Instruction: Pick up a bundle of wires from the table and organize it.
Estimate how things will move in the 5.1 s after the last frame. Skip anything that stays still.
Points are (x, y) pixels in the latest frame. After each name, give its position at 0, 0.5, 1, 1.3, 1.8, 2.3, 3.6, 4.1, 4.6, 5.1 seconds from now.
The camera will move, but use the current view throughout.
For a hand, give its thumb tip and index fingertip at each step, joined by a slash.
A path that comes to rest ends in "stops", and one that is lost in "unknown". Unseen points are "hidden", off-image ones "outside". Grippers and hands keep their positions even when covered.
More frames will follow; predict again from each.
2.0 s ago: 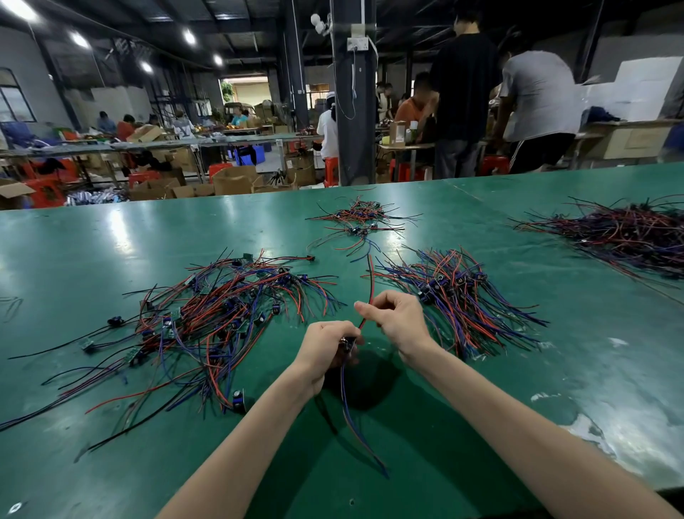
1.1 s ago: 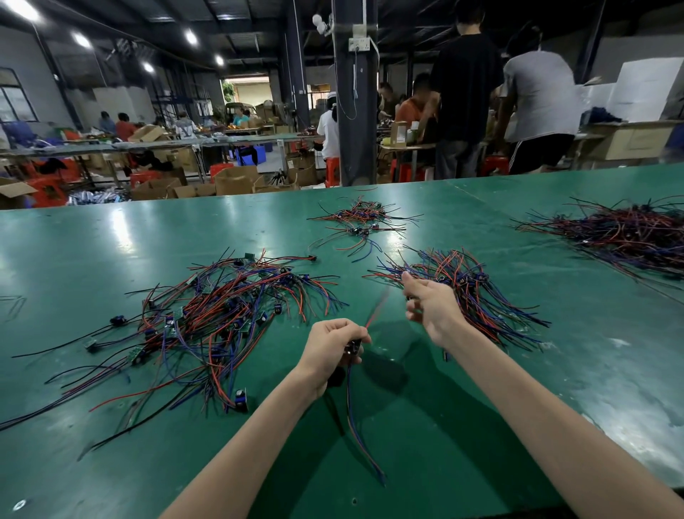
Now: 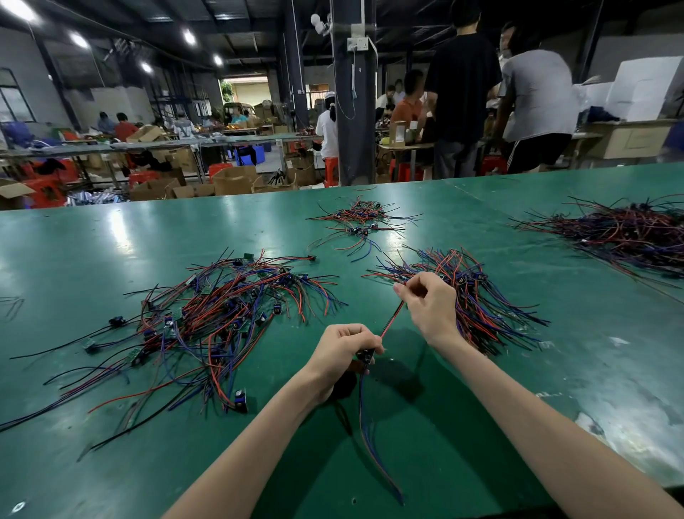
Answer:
small circuit module with red, black and blue wires: (364, 355) (340, 326) (343, 313) (341, 314) (338, 311) (336, 309) (300, 307) (297, 307) (291, 306) (285, 304)
left hand: (381, 339)/(380, 351) (343, 307)/(351, 314) (356, 316)/(357, 303) (357, 323)/(354, 303) (350, 324)/(346, 304) (350, 317)/(338, 303) (313, 309)/(299, 303) (310, 309)/(297, 304) (303, 306)/(290, 303) (298, 303)/(283, 301)
right hand: (395, 284)/(405, 296) (345, 323)/(352, 338) (343, 333)/(346, 346) (349, 331)/(345, 347) (344, 337)/(343, 343) (345, 333)/(341, 338) (327, 351)/(327, 357) (333, 352)/(324, 357) (328, 356)/(329, 368) (329, 350)/(339, 375)

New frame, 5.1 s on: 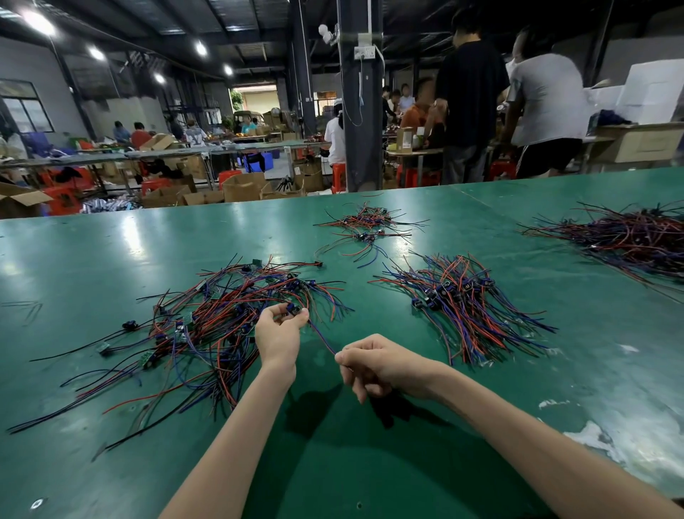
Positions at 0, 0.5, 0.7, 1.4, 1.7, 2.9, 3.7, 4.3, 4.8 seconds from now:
small circuit module with red, black and blue wires: (293, 309) (315, 307) (311, 307) (341, 314) (320, 307) (296, 302) (387, 271) (460, 288) hidden
left hand: (305, 309)/(291, 306) (330, 313)/(323, 310) (330, 312)/(323, 309) (354, 324)/(343, 314) (336, 313)/(324, 307) (310, 302)/(296, 297) (343, 314)/(338, 308) (287, 328)/(296, 302) (274, 334)/(263, 330)
right hand: (335, 355)/(345, 380) (341, 336)/(327, 354) (350, 322)/(319, 351) (346, 332)/(335, 353) (342, 340)/(330, 364) (356, 347)/(360, 382) (390, 291)/(381, 303) (456, 308)/(462, 304) (396, 325)/(392, 325)

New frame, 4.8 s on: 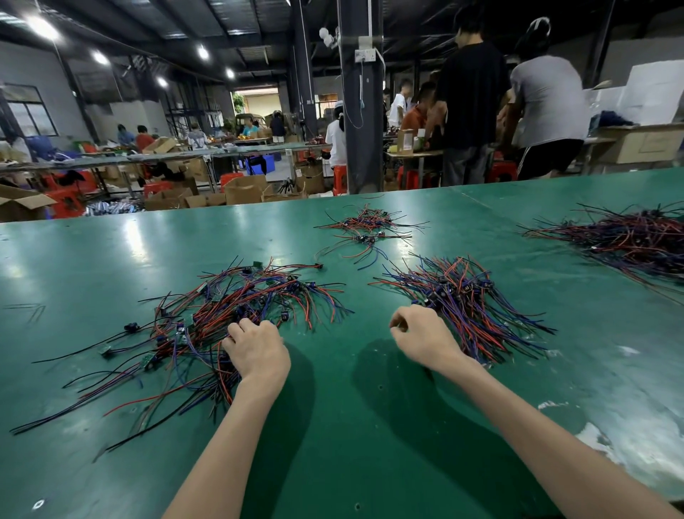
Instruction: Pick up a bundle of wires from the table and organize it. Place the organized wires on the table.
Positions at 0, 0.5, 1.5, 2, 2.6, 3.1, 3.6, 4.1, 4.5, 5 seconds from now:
small circuit module with red, black and blue wires: hidden (255, 335) (362, 338) (361, 350) (365, 354) (369, 359) (361, 367) (362, 373) (360, 371) (364, 358)
left hand: (274, 336)/(263, 332) (278, 338)/(271, 339) (346, 321)/(352, 336) (356, 330)/(349, 330) (357, 326)/(350, 324) (355, 325)/(346, 333) (309, 303)/(305, 311) (291, 298)/(292, 314) (293, 296)/(297, 311) (311, 288)/(338, 310)
right hand: (395, 327)/(391, 327) (388, 333)/(383, 335) (358, 339)/(355, 338) (353, 340)/(351, 344) (348, 339)/(350, 353) (355, 346)/(361, 358) (345, 355)/(355, 366) (344, 361)/(355, 372) (345, 357)/(354, 370) (350, 342)/(354, 358)

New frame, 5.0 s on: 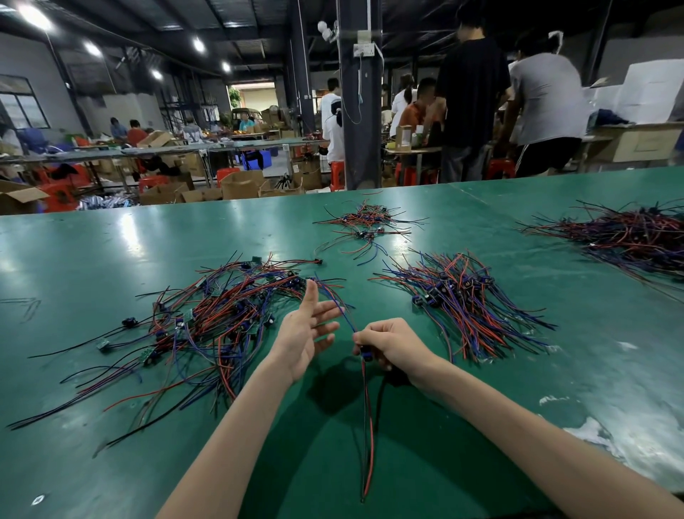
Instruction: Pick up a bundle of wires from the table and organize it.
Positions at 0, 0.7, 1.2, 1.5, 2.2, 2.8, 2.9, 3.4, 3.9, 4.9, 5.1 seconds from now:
small circuit module with red, black and blue wires: (366, 352) (362, 352) (360, 361) (359, 364) (371, 336) (351, 312) (352, 311) (351, 312) (346, 310) (309, 301) (307, 301)
left hand: (313, 282)/(339, 304) (359, 318)/(351, 332) (307, 297)/(304, 311) (295, 294)/(296, 308) (341, 308)/(351, 326) (355, 320)/(358, 323) (355, 320)/(359, 322) (358, 323)/(354, 318) (355, 321)/(353, 324) (320, 307)/(320, 309) (318, 307)/(318, 309)
right hand: (352, 336)/(356, 352) (346, 335)/(354, 353) (343, 346)/(350, 361) (343, 349)/(351, 361) (358, 317)/(358, 332) (349, 323)/(356, 334) (346, 331)/(353, 338) (351, 340)/(353, 338) (346, 342)/(352, 343) (344, 372)/(335, 359) (345, 370)/(339, 362)

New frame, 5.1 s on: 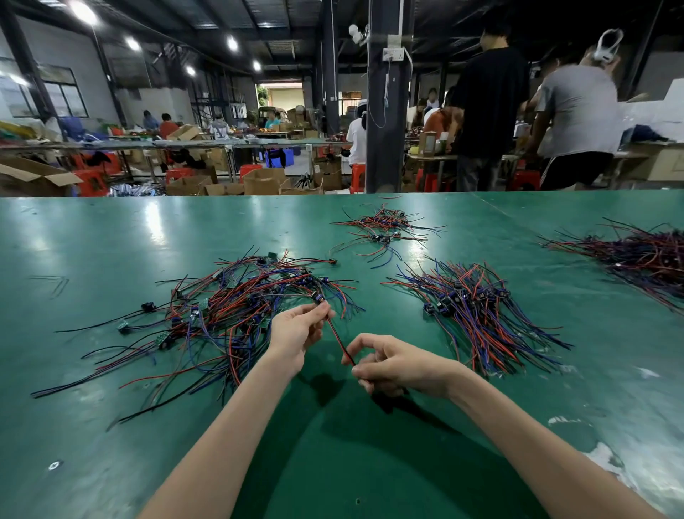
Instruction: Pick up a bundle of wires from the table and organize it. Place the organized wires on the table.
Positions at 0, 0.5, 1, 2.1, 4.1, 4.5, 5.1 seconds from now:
small circuit module with red, black and blue wires: (318, 300) (356, 312) (333, 304) (354, 310) hidden hidden hidden
small black circuit module: (255, 387) (255, 387) (255, 387) (255, 387) (258, 371) (328, 306) hidden
left hand: (329, 306)/(329, 308) (364, 323)/(362, 327) (342, 312)/(341, 314) (365, 318)/(361, 323) unknown
right hand: (352, 371)/(346, 362) (352, 341)/(356, 352) (346, 356)/(350, 365) (354, 334)/(365, 343) (263, 371)/(259, 363) (323, 318)/(317, 303) (362, 263)/(384, 254)

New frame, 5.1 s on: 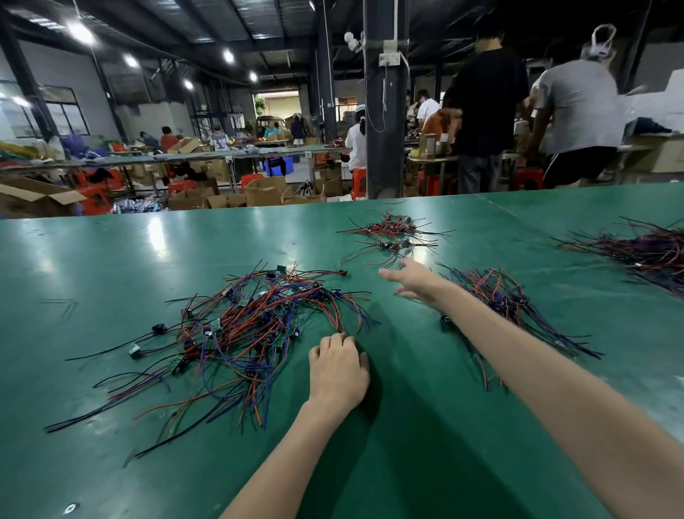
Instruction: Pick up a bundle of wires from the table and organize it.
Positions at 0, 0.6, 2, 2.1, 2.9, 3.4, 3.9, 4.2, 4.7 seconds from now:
small circuit module with red, black and blue wires: hidden (351, 326) (355, 327) (354, 336) (382, 336) (371, 340) (371, 342) (375, 340) (376, 345)
left hand: (362, 347)/(353, 337) (339, 342)/(334, 329) (335, 337)/(350, 338) (341, 329)/(349, 337) (384, 320)/(378, 326) (374, 326)/(371, 325) (377, 326)/(374, 326) (368, 314)/(367, 327) (371, 314)/(367, 330)
right hand: (376, 275)/(397, 264) (361, 325)/(359, 325) (367, 323)/(366, 326) (365, 331)/(364, 331) (383, 336)/(391, 323) (367, 351)/(379, 330) (365, 352)/(368, 340) (366, 344)/(367, 345) (371, 341)/(371, 351)

